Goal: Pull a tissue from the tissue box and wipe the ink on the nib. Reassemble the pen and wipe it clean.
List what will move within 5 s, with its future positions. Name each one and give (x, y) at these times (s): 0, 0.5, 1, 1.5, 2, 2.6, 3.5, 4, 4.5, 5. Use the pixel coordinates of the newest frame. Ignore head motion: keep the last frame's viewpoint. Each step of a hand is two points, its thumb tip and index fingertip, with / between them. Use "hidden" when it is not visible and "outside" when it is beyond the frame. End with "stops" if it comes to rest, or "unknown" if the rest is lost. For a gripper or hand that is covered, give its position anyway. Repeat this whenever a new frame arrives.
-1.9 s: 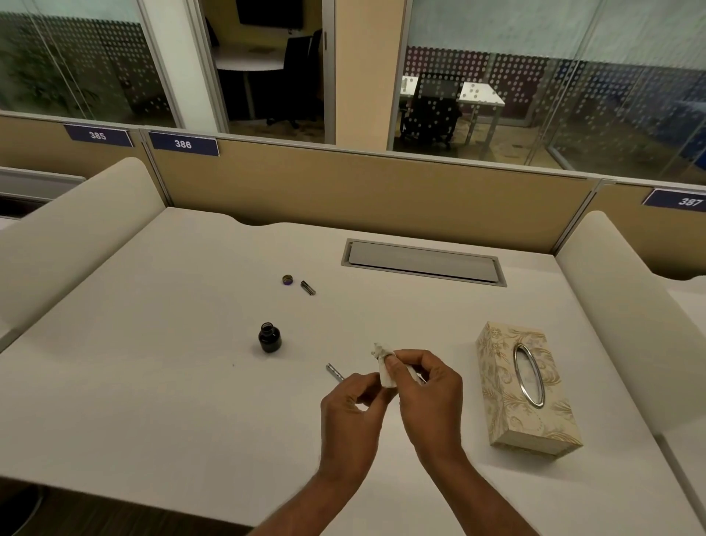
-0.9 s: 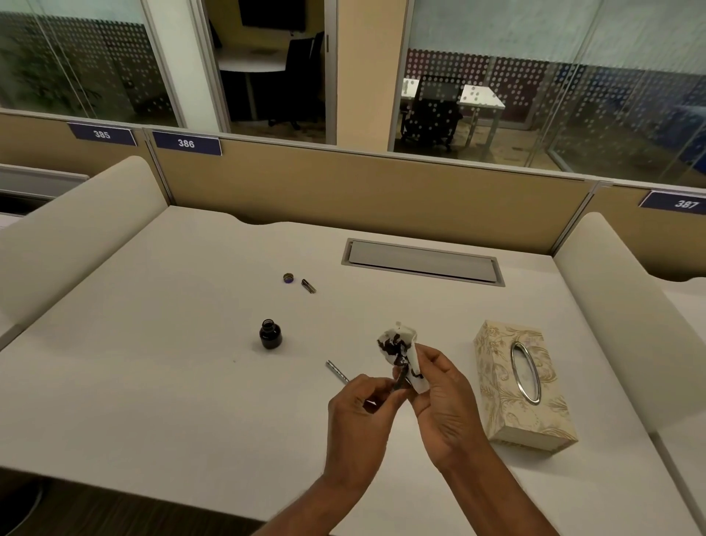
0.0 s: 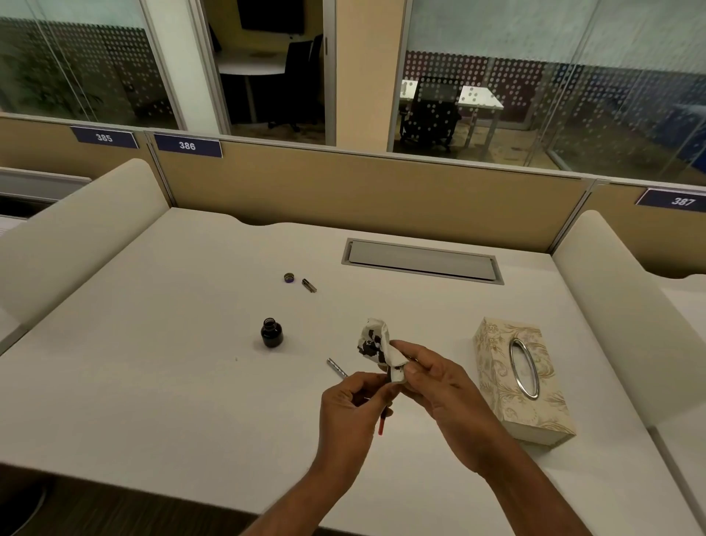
ink-stained white tissue: (381, 348) (379, 350) (375, 363) (381, 365) (388, 351) (401, 341) (354, 399) (332, 407) (318, 411) (312, 400)
fountain pen nib section with red converter: (386, 400) (386, 402) (388, 414) (386, 420) (371, 402) (356, 383) (348, 366) (331, 380) (317, 373) (313, 366)
left hand: (396, 384)/(396, 377) (395, 388)/(395, 380) (393, 393)/(398, 381) (394, 394)/(408, 391) (397, 395)/(397, 386) (360, 380)/(365, 377) (348, 356)/(360, 354) (335, 363)/(346, 366) (316, 361)/(326, 362) (311, 360)/(319, 357)
right hand: (410, 366)/(388, 343) (403, 367)/(392, 355) (387, 370)/(383, 360) (392, 371)/(389, 362) (396, 359)/(396, 350) (406, 352)/(405, 343) (361, 406)/(356, 396) (335, 417)/(333, 398) (322, 404)/(325, 389) (351, 378)/(351, 368)

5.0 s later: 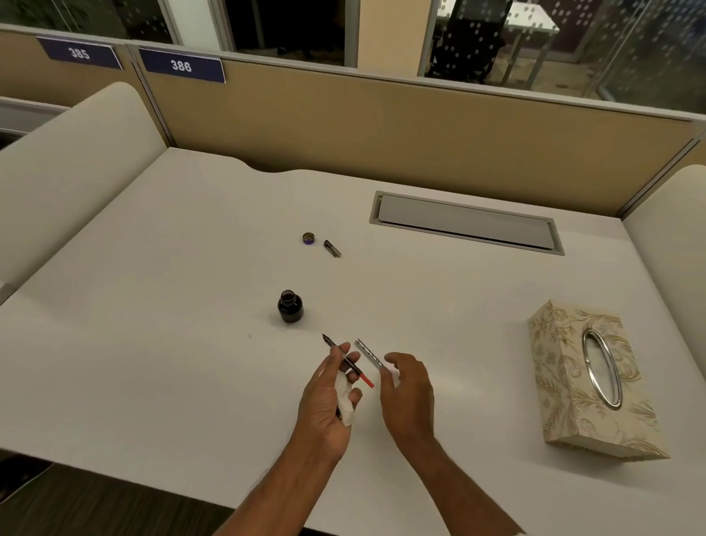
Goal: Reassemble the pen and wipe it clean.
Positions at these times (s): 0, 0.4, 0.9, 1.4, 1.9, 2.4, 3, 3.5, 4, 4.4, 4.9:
ink-stained white tissue: (344, 400) (338, 397) (332, 384) (349, 377) (376, 386) (388, 394) (387, 396) (387, 392) stops
fountain pen nib section with red converter: (345, 358) (340, 354) (334, 340) (349, 326) (377, 328) (387, 320) (379, 318) (378, 321) (373, 329) stops
silver patterned pen barrel: (370, 355) (369, 354) (387, 366) (427, 372) (445, 376) (433, 367) (438, 371) (423, 368) (428, 382) (428, 384) (422, 380)
left hand: (342, 350)/(352, 347) (338, 351)/(346, 345) (331, 337)/(342, 330) (346, 326)/(358, 316) (375, 328)/(389, 318) (396, 332)/(412, 325) (393, 335)/(411, 321) (378, 332)/(405, 319) (377, 335)/(397, 326) stops
right hand: (387, 368)/(387, 356) (380, 366)/(374, 359) (396, 378)/(389, 369) (435, 384)/(428, 378) (451, 385)/(446, 380) (444, 374)/(435, 366) (428, 370)/(434, 360) (433, 367)/(431, 364) (421, 377)/(431, 371) (419, 379)/(428, 372) (427, 373)/(427, 376)

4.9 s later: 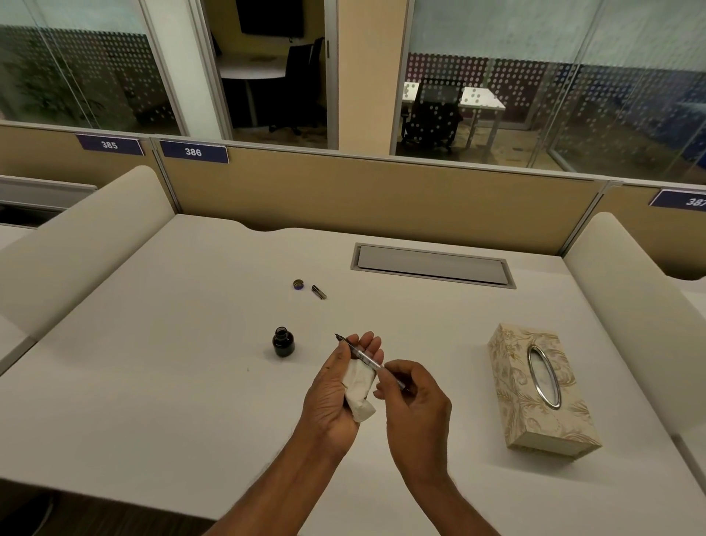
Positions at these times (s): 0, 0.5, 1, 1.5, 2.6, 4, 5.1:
ink-stained white tissue: (360, 390) (359, 389) (359, 390) (356, 389) (353, 389) (346, 407) (322, 411)
fountain pen nib section with red converter: (347, 343) (348, 342) (348, 341) (345, 340) (342, 340) (345, 359) (354, 366)
silver patterned pen barrel: (378, 368) (384, 371) (377, 368) (379, 367) (373, 366) (356, 380) (367, 379)
left hand: (349, 348)/(364, 339) (350, 345)/(364, 336) (350, 346)/(364, 336) (347, 343)/(361, 334) (343, 343)/(357, 335) (348, 364)/(358, 358) (317, 380)/(325, 372)
right hand: (386, 370)/(384, 369) (382, 368)/(382, 365) (386, 369)/(384, 369) (377, 373)/(381, 362) (372, 370)/(372, 361) (359, 385)/(362, 398) (371, 396)/(371, 384)

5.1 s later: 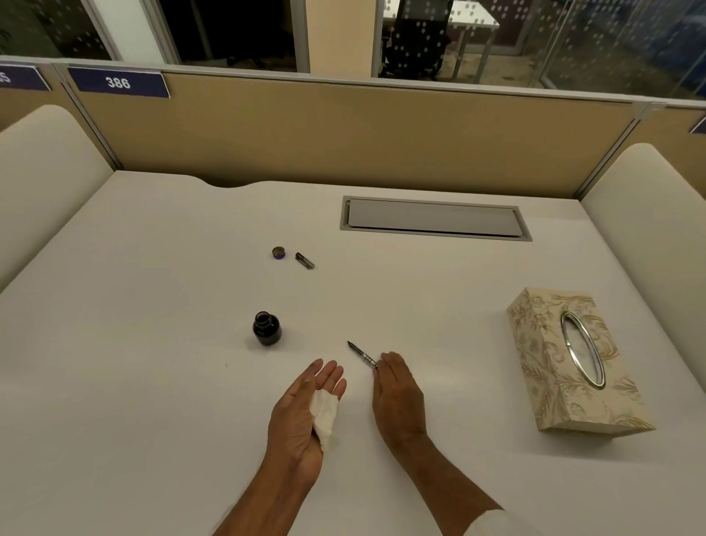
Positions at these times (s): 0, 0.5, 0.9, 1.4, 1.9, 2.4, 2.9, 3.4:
ink-stained white tissue: (323, 417) (318, 419) (320, 416) (347, 459) outside outside outside outside
left hand: (314, 380)/(323, 365) (309, 380)/(319, 367) (312, 379)/(323, 365) (343, 412)/(353, 393) outside outside outside outside
right hand: (379, 383)/(378, 370) (389, 387)/(377, 362) (367, 390)/(368, 373) (348, 453)/(361, 431) outside outside outside outside

